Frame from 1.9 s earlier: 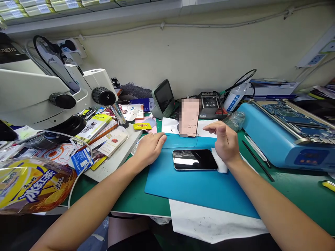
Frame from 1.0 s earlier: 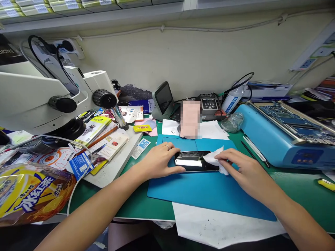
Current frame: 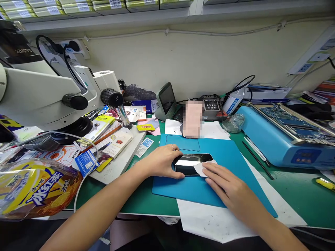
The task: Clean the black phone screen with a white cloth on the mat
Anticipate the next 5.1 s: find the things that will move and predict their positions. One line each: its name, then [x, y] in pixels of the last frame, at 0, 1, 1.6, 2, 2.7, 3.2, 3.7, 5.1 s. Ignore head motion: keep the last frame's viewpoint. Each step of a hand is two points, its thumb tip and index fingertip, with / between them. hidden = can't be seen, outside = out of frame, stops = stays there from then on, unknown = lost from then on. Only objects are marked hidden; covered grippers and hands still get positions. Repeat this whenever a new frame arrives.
white cleaning cloth: [203, 168] [202, 161] [191, 167] [190, 155] [190, 155] [205, 161] [194, 168] [205, 163]
black smartphone: [194, 165] [192, 165] [198, 163] [200, 163] [201, 163] [193, 165] [197, 162] [194, 165]
left hand: [184, 177]/[182, 158] [185, 159]/[185, 148] [185, 159]/[185, 148] [185, 158]/[185, 149] [185, 159]/[185, 149] [186, 159]/[185, 148] [184, 157]/[185, 149] [179, 177]/[186, 157]
right hand: [208, 180]/[200, 168] [199, 194]/[199, 161] [188, 204]/[186, 167] [177, 185]/[181, 154] [174, 182]/[183, 154] [193, 187]/[200, 159] [183, 201]/[189, 167] [196, 181]/[201, 155]

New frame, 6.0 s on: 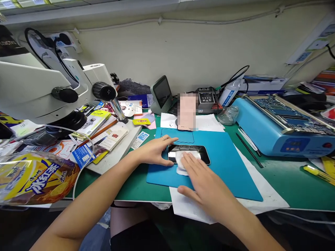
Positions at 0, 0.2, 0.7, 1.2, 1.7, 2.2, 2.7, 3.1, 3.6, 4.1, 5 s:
white cleaning cloth: [184, 160] [198, 157] [178, 156] [200, 153] [180, 155] [203, 164] [218, 138] stops
clear glass screen protector: [178, 136] [178, 136] [178, 136] [178, 136] [178, 136] [178, 136] [178, 136] [178, 136] [184, 137] [185, 140] [189, 151]
left hand: [172, 163]/[180, 139] [173, 164]/[180, 139] [177, 171]/[181, 139] [177, 167]/[180, 146] [179, 153]/[179, 145] [168, 138]/[164, 127] [168, 141]/[169, 126] [170, 141]/[172, 130] [169, 140]/[172, 130] [168, 133]/[170, 127] [177, 163]/[176, 145]
right hand: [177, 185]/[180, 156] [191, 178]/[195, 152] [171, 187]/[174, 156] [194, 169]/[197, 145] [169, 180]/[176, 151] [214, 169]/[199, 159] [206, 132]/[198, 129] [203, 131]/[197, 131] [199, 138]/[195, 134] [202, 135]/[198, 137] [199, 142]/[198, 143]

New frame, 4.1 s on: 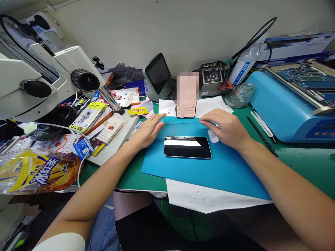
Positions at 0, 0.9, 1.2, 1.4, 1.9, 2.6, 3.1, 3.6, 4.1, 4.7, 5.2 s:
clear glass screen protector: [183, 128] [188, 141] [187, 146] stops
left hand: [163, 122]/[167, 114] [174, 154]/[173, 134] [174, 159]/[173, 138] [174, 160]/[172, 138] [172, 161]/[173, 138] [173, 161]/[173, 139] [173, 161]/[173, 139] [174, 160]/[173, 139] [173, 159]/[173, 140] [173, 158]/[173, 140] [178, 158]/[181, 137]
right hand: [202, 121]/[198, 124] [198, 130]/[199, 131] [199, 156]/[189, 135] [198, 158]/[189, 137] [196, 156]/[190, 139] [197, 157]/[190, 139] [197, 157]/[190, 139] [197, 157]/[191, 140] [196, 160]/[188, 137] [195, 157]/[184, 138] [194, 156]/[183, 140]

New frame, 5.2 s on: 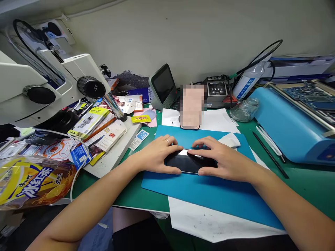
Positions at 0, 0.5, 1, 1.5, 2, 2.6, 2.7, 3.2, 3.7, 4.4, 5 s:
white cleaning cloth: [230, 141] [230, 141] [230, 141] [230, 141] [226, 165] [181, 163] [183, 165] [176, 160] [203, 165] [202, 163] [202, 161]
black smartphone: [189, 162] [191, 162] [191, 164] [190, 162] [192, 163] [201, 160] [196, 159] [198, 163] [188, 162] stops
left hand: [182, 174]/[184, 150] [181, 173]/[183, 151] [182, 174]/[182, 154] [182, 174]/[184, 151] [177, 158]/[183, 149] [178, 152]/[183, 150] [178, 151]/[182, 150] [174, 155]/[184, 144] [174, 155]/[184, 146] [176, 154]/[184, 150] [176, 151]/[183, 152]
right hand: [198, 173]/[187, 153] [223, 168]/[192, 146] [218, 190]/[181, 152] [205, 162]/[194, 146] [225, 156]/[220, 158] [171, 183]/[172, 158] [179, 186]/[179, 160] [156, 190]/[172, 156] [184, 190]/[194, 161] [178, 189]/[190, 160] [181, 186]/[188, 159]

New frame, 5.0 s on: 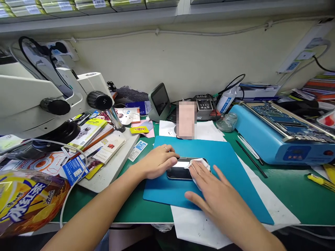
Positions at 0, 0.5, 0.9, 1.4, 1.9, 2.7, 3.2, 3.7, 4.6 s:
white cleaning cloth: [199, 167] [197, 169] [182, 157] [204, 169] [205, 171] [197, 161] [196, 166] [184, 173] [193, 167]
black smartphone: [186, 169] [186, 169] [198, 169] [185, 168] [186, 169] [183, 169] [182, 169] [192, 166] [181, 168]
left hand: [177, 158]/[180, 160] [177, 158]/[181, 160] [176, 156]/[180, 147] [177, 157]/[180, 150] stops
right hand: [182, 193]/[186, 166] [183, 193]/[183, 170] [160, 189]/[168, 159] [189, 195]/[190, 165] [189, 208]/[193, 169] [177, 194]/[187, 159] [184, 208]/[186, 169] [177, 221]/[176, 177] [184, 196]/[183, 167]

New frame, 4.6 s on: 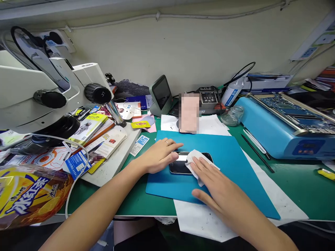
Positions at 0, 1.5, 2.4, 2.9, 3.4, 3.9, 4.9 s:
white cleaning cloth: [198, 162] [201, 153] [197, 163] [180, 155] [177, 156] [192, 159] [197, 164]
black smartphone: [185, 163] [188, 163] [185, 163] [199, 162] [199, 162] [181, 162] [185, 163]
left hand: [179, 153]/[184, 146] [182, 176]/[184, 153] [177, 176]/[171, 157] [177, 175]/[171, 158] [176, 173]/[170, 158] [178, 176]/[171, 157] [178, 176]/[171, 158]
right hand: [187, 191]/[186, 162] [191, 182]/[194, 155] [188, 198]/[189, 166] [171, 188]/[173, 159] [170, 186]/[168, 163] [183, 185]/[181, 161] [185, 199]/[188, 163]

